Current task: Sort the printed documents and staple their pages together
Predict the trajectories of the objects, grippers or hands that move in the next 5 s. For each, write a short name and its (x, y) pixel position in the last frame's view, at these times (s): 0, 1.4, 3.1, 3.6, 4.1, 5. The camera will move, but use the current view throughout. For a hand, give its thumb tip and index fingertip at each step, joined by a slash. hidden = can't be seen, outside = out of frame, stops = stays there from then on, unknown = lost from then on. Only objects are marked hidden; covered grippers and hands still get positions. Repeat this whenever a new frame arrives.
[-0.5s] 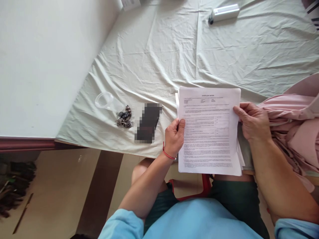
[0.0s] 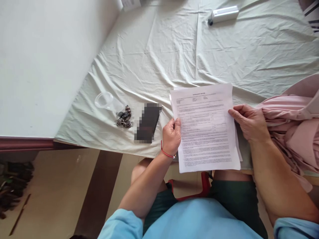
stack of printed documents: (205, 127) (210, 131) (214, 133) (217, 134) (215, 134) (213, 134)
right hand: (228, 111)/(230, 111) (171, 111)/(180, 113) unknown

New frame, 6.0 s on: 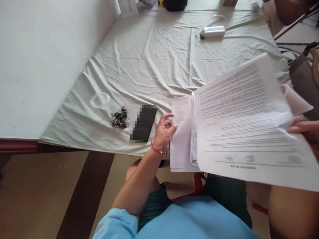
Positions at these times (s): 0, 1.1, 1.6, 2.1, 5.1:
stack of printed documents: (204, 133) (207, 134) (207, 135) (202, 137) (199, 143)
left hand: (180, 126)/(173, 117) (181, 126)/(179, 125) (178, 127)/(177, 121) (179, 122)/(181, 121) (178, 129)/(176, 124)
right hand: (283, 133)/(274, 130) (235, 129)/(242, 122) (226, 126)/(230, 120) (219, 125)/(224, 119) (167, 146)/(160, 125)

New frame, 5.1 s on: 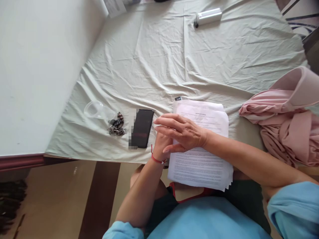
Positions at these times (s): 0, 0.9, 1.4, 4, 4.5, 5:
stack of printed documents: (201, 145) (201, 136) (204, 137) (201, 142) (201, 142) (208, 144)
left hand: (177, 131)/(174, 126) (176, 121)/(171, 122) (176, 118)/(178, 122) (181, 121)/(181, 122) (182, 118)/(180, 118) (185, 121)/(182, 120)
right hand: (164, 153)/(154, 132) (227, 97)/(225, 97) (219, 104)/(219, 110) unknown

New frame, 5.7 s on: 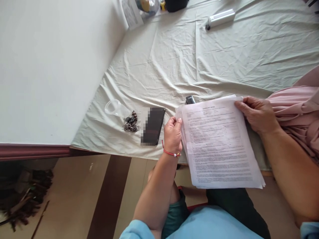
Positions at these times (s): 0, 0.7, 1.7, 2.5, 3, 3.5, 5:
left hand: (185, 118)/(182, 118) (184, 118)/(181, 116) (189, 112)/(186, 117) (187, 114)/(188, 118) (188, 115)/(189, 119) (187, 115)/(188, 119) (189, 115)/(192, 122)
right hand: (234, 103)/(236, 107) (238, 99)/(240, 104) (241, 98)/(246, 103) (240, 99)/(245, 104) (239, 99)/(243, 104) (240, 99)/(246, 101) (234, 104)/(239, 92)

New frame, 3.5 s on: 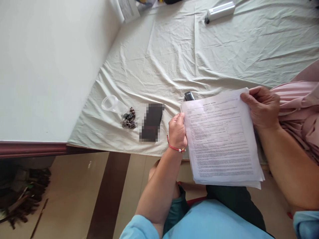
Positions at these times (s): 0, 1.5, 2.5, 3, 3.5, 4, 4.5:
stack of printed documents: (221, 137) (220, 141) (216, 141) (216, 137) (217, 137) (220, 137) (221, 138)
left hand: (186, 111)/(187, 115) (188, 110)/(191, 118) (184, 111)/(185, 123) (182, 111)/(185, 115) (181, 112)/(184, 109) (181, 109)/(175, 105) (182, 110)/(177, 106)
right hand: (239, 94)/(245, 96) (233, 99)/(238, 87) (238, 100)/(235, 98) (233, 100)/(236, 99) (233, 100)/(236, 99) (235, 100)/(242, 101) (234, 100)/(239, 99)

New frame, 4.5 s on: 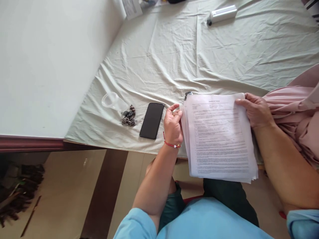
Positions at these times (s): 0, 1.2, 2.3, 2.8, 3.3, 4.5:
left hand: (183, 110)/(177, 106) (184, 109)/(185, 111) (185, 111)/(180, 109) (185, 111)/(186, 117) stops
right hand: (233, 101)/(238, 101) (235, 98)/(240, 97) (238, 97)/(241, 96) (238, 97)/(242, 95) (241, 96)/(245, 94) (238, 99)/(244, 99)

